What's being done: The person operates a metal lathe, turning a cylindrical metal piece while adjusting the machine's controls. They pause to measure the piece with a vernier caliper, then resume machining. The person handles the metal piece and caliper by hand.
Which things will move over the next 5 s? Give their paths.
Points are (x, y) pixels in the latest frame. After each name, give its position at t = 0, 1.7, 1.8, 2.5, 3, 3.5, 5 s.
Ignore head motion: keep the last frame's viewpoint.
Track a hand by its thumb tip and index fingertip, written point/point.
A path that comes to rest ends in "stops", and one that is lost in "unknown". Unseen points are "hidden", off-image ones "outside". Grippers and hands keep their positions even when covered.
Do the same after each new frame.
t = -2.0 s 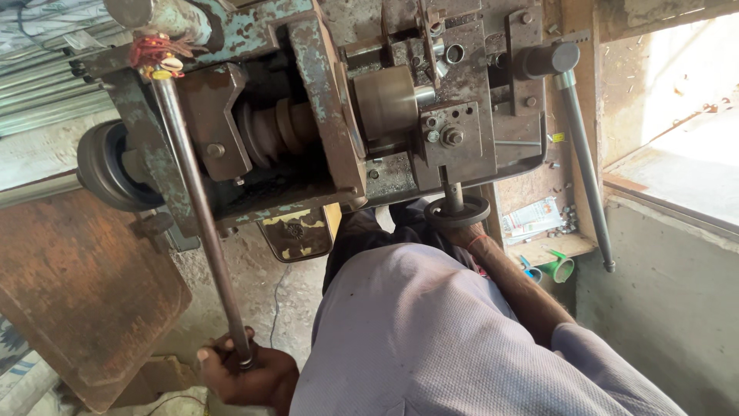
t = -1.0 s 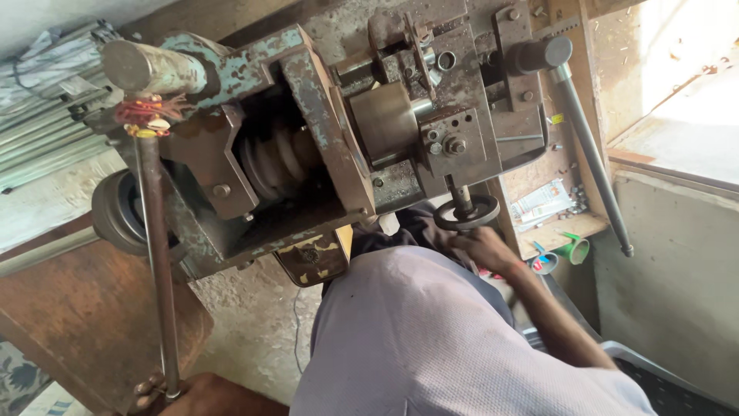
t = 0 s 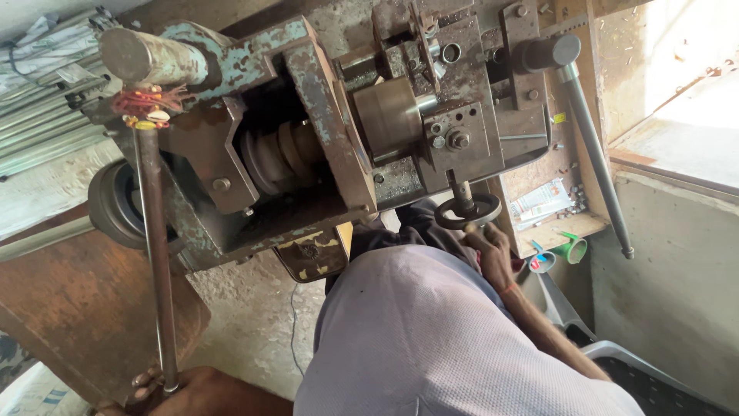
long steel lever with red thread: hidden hidden (157, 251) (169, 255) (187, 252) (201, 253) (194, 261)
right hand: (469, 226)/(463, 228) (513, 194)/(481, 208) (492, 209)/(475, 223) (461, 215)/(461, 206) (445, 222)/(441, 217) (445, 218)/(447, 215) (438, 224)/(436, 219)

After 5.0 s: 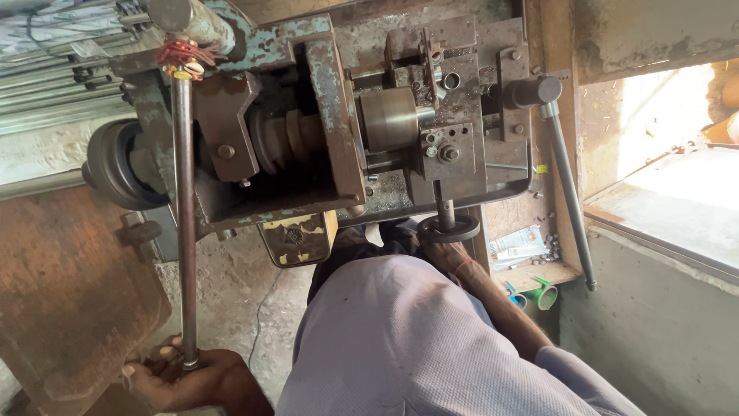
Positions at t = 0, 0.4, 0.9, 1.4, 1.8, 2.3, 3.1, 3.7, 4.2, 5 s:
long steel lever with red thread: (186, 214) (162, 208) (148, 208) (146, 210) (149, 208) (149, 210) (145, 211) (145, 211) (149, 213) (195, 208)
left hand: (169, 343)/(129, 364) (119, 362)/(92, 368) (72, 368)/(65, 358) (73, 370)/(57, 361) (81, 361)/(72, 355) (45, 373)/(74, 356) (53, 367)/(73, 352) (55, 375)/(81, 353) (54, 370)/(77, 352) (175, 338)/(151, 351)
right hand: (420, 239)/(418, 235) (412, 243)/(418, 247) (465, 243)/(460, 242) (469, 240)/(461, 240) (430, 236)/(425, 232) (483, 225)/(457, 237) (501, 216)/(473, 239) (500, 212)/(463, 228) (436, 237)/(433, 250) (469, 235)/(467, 232)

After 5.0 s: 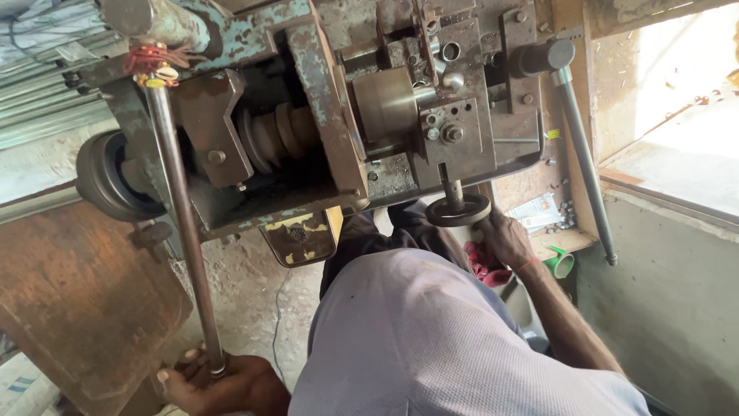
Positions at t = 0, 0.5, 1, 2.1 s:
long steel lever with red thread: (187, 222) (168, 220) (154, 220) (171, 223)
left hand: (183, 356)/(159, 374) (157, 353)/(121, 380) (139, 356)/(91, 378) (168, 353)/(134, 376)
right hand: (479, 216)/(476, 212) (429, 236)/(429, 235) (428, 230)/(427, 226) (431, 218)/(434, 215)

